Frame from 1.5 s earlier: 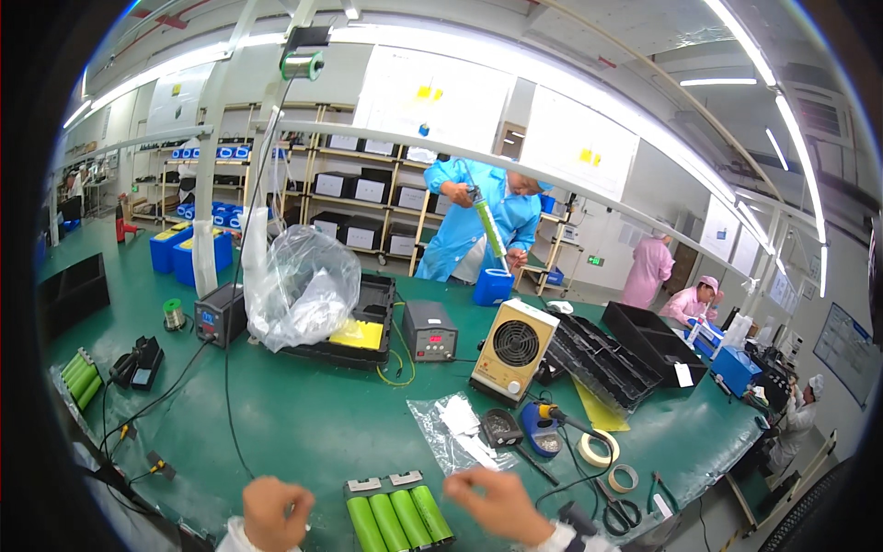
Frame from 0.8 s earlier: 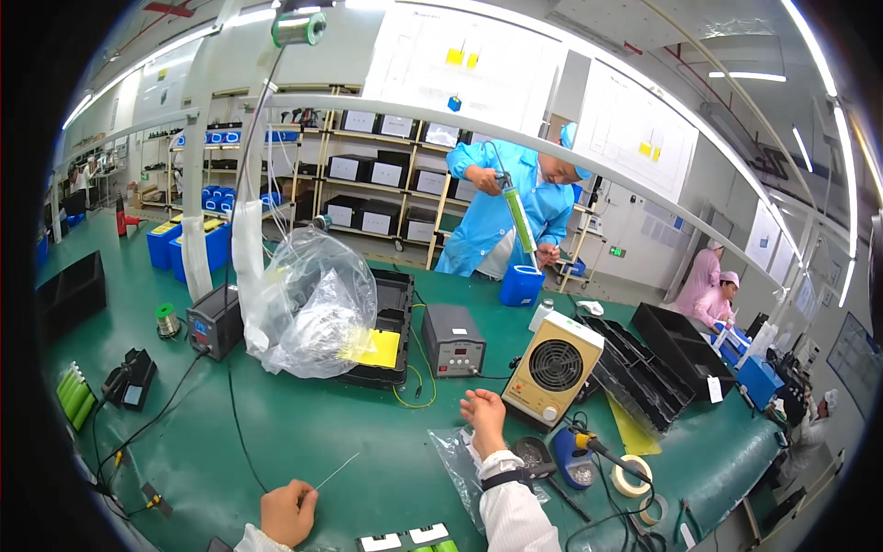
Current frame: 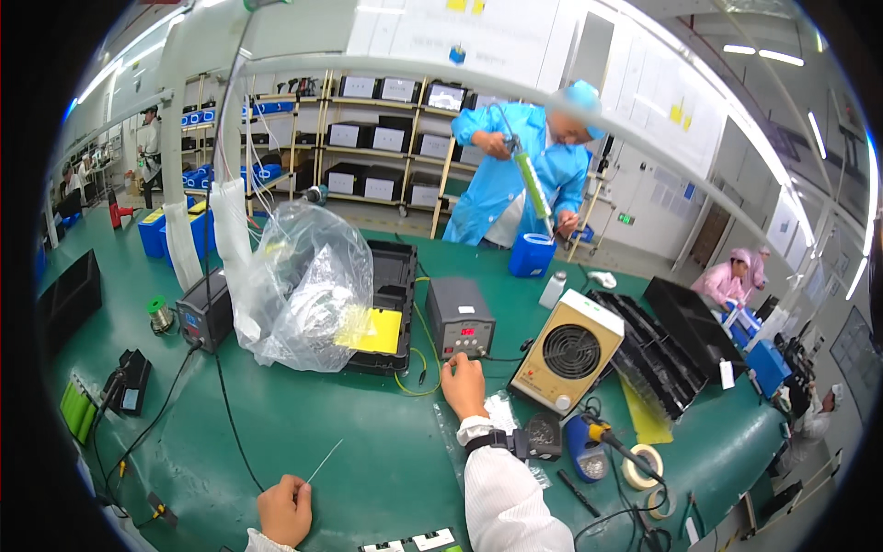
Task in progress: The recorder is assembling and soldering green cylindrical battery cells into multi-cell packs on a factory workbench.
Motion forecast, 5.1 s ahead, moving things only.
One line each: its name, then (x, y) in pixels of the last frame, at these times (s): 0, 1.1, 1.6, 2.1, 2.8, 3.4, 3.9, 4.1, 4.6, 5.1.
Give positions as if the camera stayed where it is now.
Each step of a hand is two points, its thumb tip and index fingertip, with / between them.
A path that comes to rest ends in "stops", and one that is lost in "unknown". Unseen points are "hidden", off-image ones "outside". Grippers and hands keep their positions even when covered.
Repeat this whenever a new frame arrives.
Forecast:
solder wire with black sleeve: (320, 466) (324, 456) (311, 449) (311, 447) (310, 444) (326, 450) (327, 456) (322, 458) (314, 456) (307, 454)
left hand: (304, 488)/(299, 490) (303, 475)/(298, 476) (290, 470)/(289, 473) (306, 478)/(302, 479) (285, 467)/(284, 473) (302, 470)/(299, 477) (304, 476)/(301, 481) (296, 479)/(293, 484) (293, 480)/(289, 484) (286, 470)/(282, 474)
right hand: (439, 366)/(448, 360) outside (571, 499)/(571, 484) outside unknown

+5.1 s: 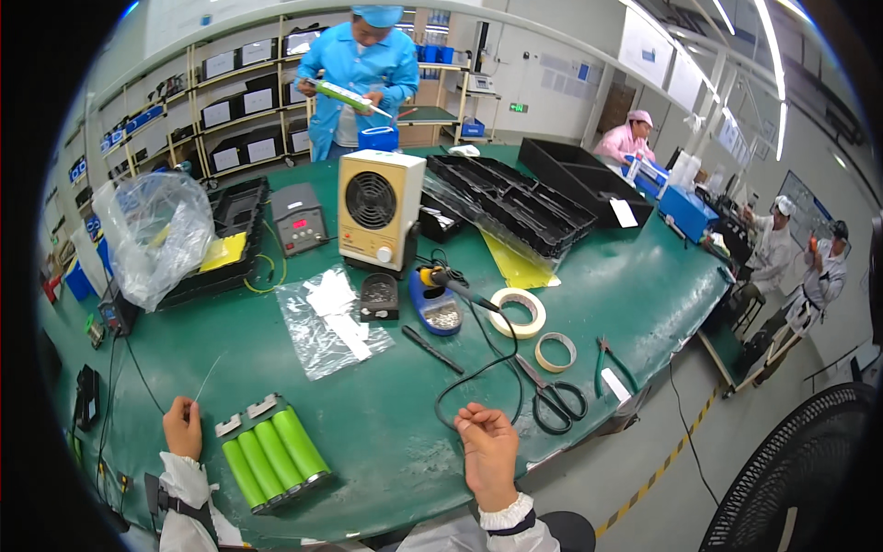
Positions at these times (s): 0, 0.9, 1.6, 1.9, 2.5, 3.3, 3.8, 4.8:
soldering iron: (469, 294) (469, 294) (469, 294) (469, 294) (469, 294) (469, 294) (469, 294) (418, 307)
solder wire with black sleeve: (203, 384) hidden (219, 360) (216, 370) (213, 386) (210, 385) (209, 375) (214, 399)
left hand: (191, 404)/(190, 409) (207, 403)/(205, 404) (218, 385)/(220, 382) (229, 398)/(228, 397) (202, 415)/(200, 417) (202, 412)/(200, 413) (199, 411)/(196, 406) (194, 412)/(190, 412)
right hand: (463, 425)/(475, 418) (486, 419)/(490, 413) unknown

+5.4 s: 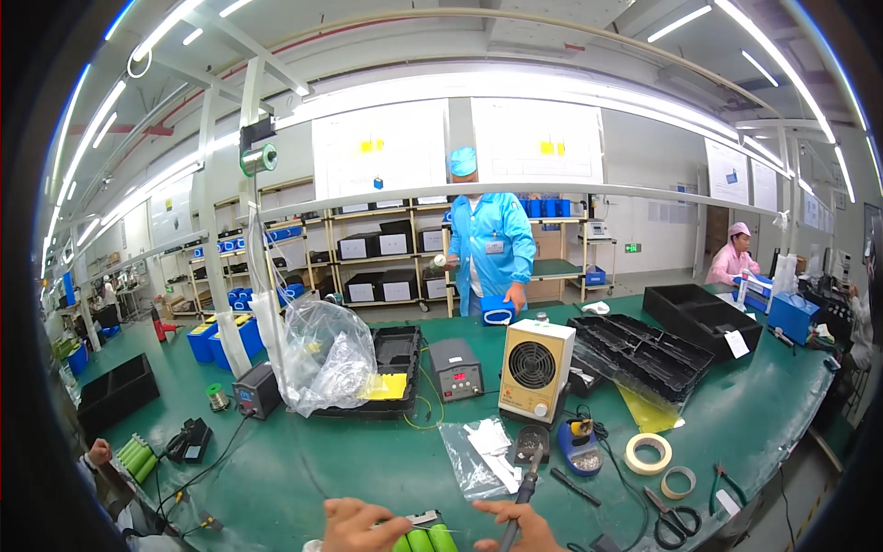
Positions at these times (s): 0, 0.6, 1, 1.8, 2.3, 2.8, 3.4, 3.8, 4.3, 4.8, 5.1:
soldering iron: (520, 505) hidden hidden (487, 516) (493, 515) (457, 530) (449, 537) (449, 537) (446, 537) (441, 534) (434, 541)
solder wire with black sleeve: (417, 516) hidden hidden (359, 542) (352, 514) (355, 521) (358, 521) (362, 519) stops
left hand: (395, 531)/(399, 528) (408, 533)/(403, 526) outside (340, 550)/(338, 548) (323, 518)/(318, 513) (331, 526)/(326, 522) (335, 528)/(328, 523) (339, 528)/(331, 521) (341, 525)/(337, 521) stops
right hand: (488, 529)/(491, 521) (509, 522)/(508, 520) (502, 528)/(497, 531) (486, 544)/(468, 531) (494, 520)/(502, 498) (447, 528)/(456, 520) (441, 535)/(450, 529) (444, 534)/(452, 529) (444, 533)/(451, 529) (437, 531)/(441, 526) (436, 538)/(437, 532)

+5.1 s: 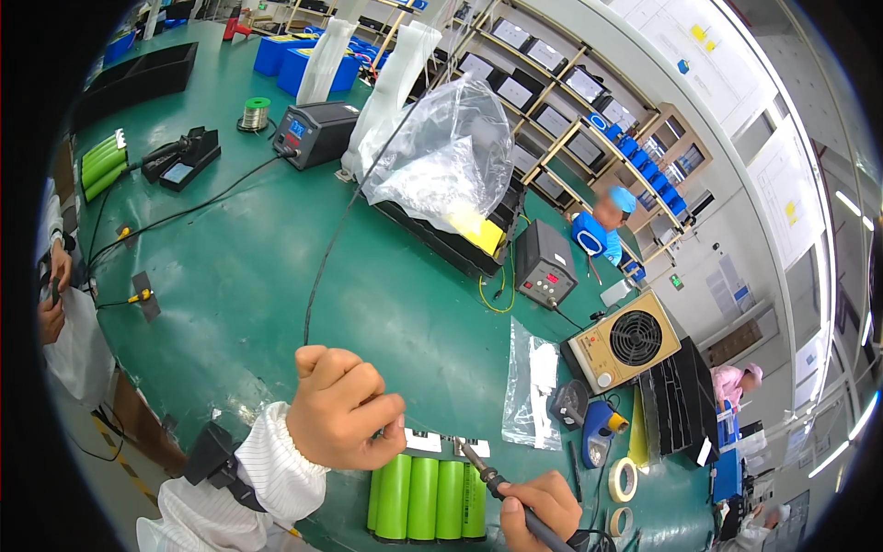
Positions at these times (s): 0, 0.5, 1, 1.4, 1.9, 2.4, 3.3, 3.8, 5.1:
soldering iron: (516, 506) (529, 502) (525, 503) (528, 502) (529, 504) (525, 500) (514, 485) (525, 504) (526, 505)
solder wire with black sleeve: (421, 432) (419, 430) (415, 429) (426, 431) (430, 433) (431, 428) (425, 415) (400, 392) (424, 433)
left hand: (382, 417)/(387, 415) (379, 419)/(383, 415) (378, 420)/(383, 418) (384, 423)/(392, 420) (390, 423)/(398, 422) (396, 420)/(400, 418) (387, 404)/(400, 400) (359, 385)/(355, 384) (386, 427)/(390, 424)
right hand: (509, 497)/(512, 488) (523, 490)/(523, 491) (522, 488)/(525, 488) (520, 490)/(524, 492) (522, 488)/(525, 494) (518, 485)/(521, 490) (517, 479)/(519, 490) (514, 485)/(516, 493) (519, 492)/(521, 496)

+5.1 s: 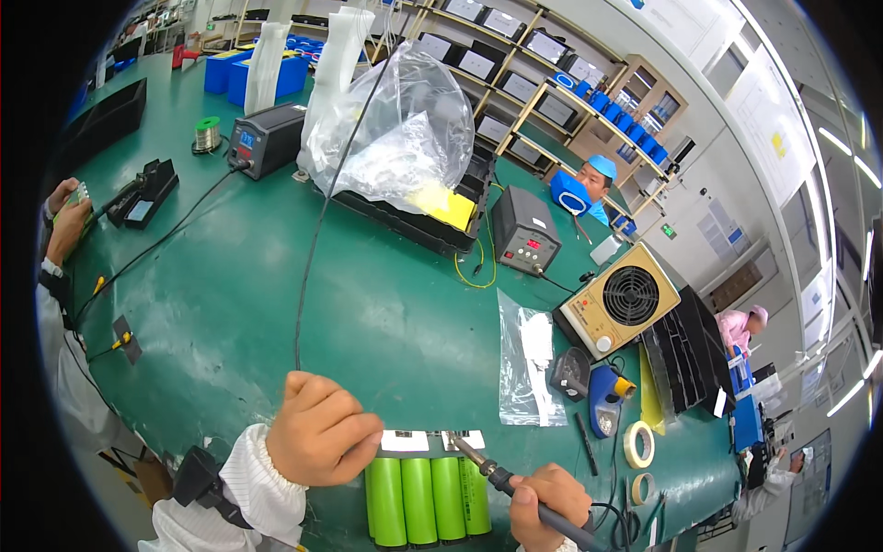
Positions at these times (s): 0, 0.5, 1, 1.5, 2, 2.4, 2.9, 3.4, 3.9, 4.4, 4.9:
soldering iron: (524, 497) (530, 497) (504, 497) (504, 498) (502, 501) (496, 501) (504, 498) stops
solder wire with black sleeve: (406, 433) (374, 430) (382, 436) (393, 435) (397, 434) (404, 431) stops
left hand: (366, 431)/(368, 429) (338, 428)/(337, 424) (345, 431)/(345, 427) (357, 430)/(360, 428) (363, 432)/(366, 432) (369, 435)/(378, 434) (367, 438)/(375, 434) (374, 441)/(378, 437) (374, 443)/(386, 438) (377, 443)/(388, 438) (368, 432)/(379, 424)
right hand: (515, 484)/(518, 488) (529, 487)/(526, 488) (488, 487)/(494, 485) (488, 487)/(495, 485) (489, 490)/(493, 488) (483, 493)/(485, 489) (490, 491)/(496, 484) (489, 493)/(498, 482) (487, 494)/(495, 488) stops

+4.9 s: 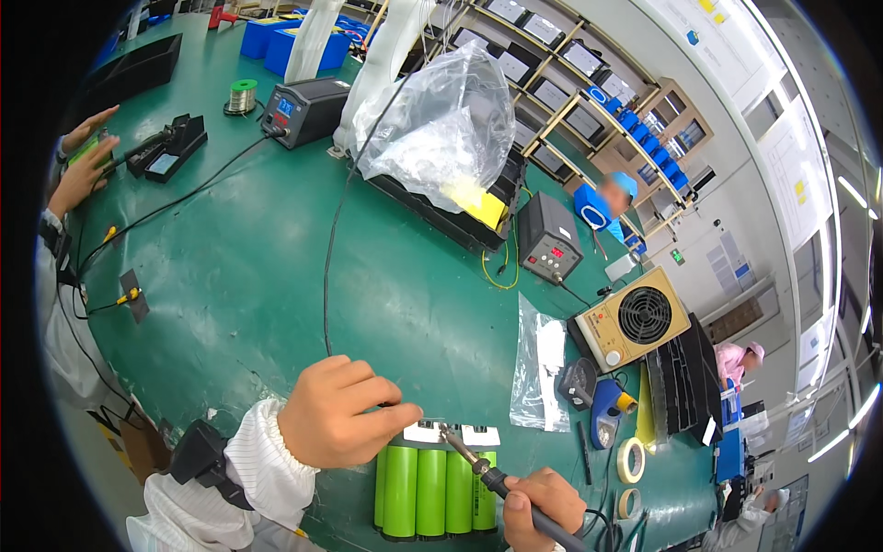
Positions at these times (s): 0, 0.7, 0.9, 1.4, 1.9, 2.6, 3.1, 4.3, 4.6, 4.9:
green battery cell pack: (436, 487) (436, 487) (436, 487) (436, 487) (436, 487) (436, 487) (436, 487) (436, 487) (447, 477) (508, 484)
soldering iron: (517, 500) (518, 497) (517, 498) (517, 499) (525, 495) (646, 452) (651, 440) stops
solder wire with black sleeve: (430, 422) (429, 424) (429, 425) (437, 424) (398, 368) (368, 330) (350, 326) (333, 340) stops
left hand: (390, 419)/(405, 412) (400, 427)/(408, 425) (403, 428)/(407, 426) (409, 432)/(419, 428) (368, 368)/(376, 364) (337, 322)/(336, 319) (328, 321)/(322, 321) (364, 417)/(328, 419) (408, 437)/(373, 432) (439, 469)/(398, 450)
right hand: (508, 490)/(516, 487) (509, 487)/(514, 485) (508, 487)/(513, 485) (508, 488)/(515, 485) (512, 489)/(517, 480) (644, 431)/(633, 424) (565, 424)/(550, 418) (503, 450)/(491, 457) (456, 450)/(457, 461) (486, 486)/(496, 473)

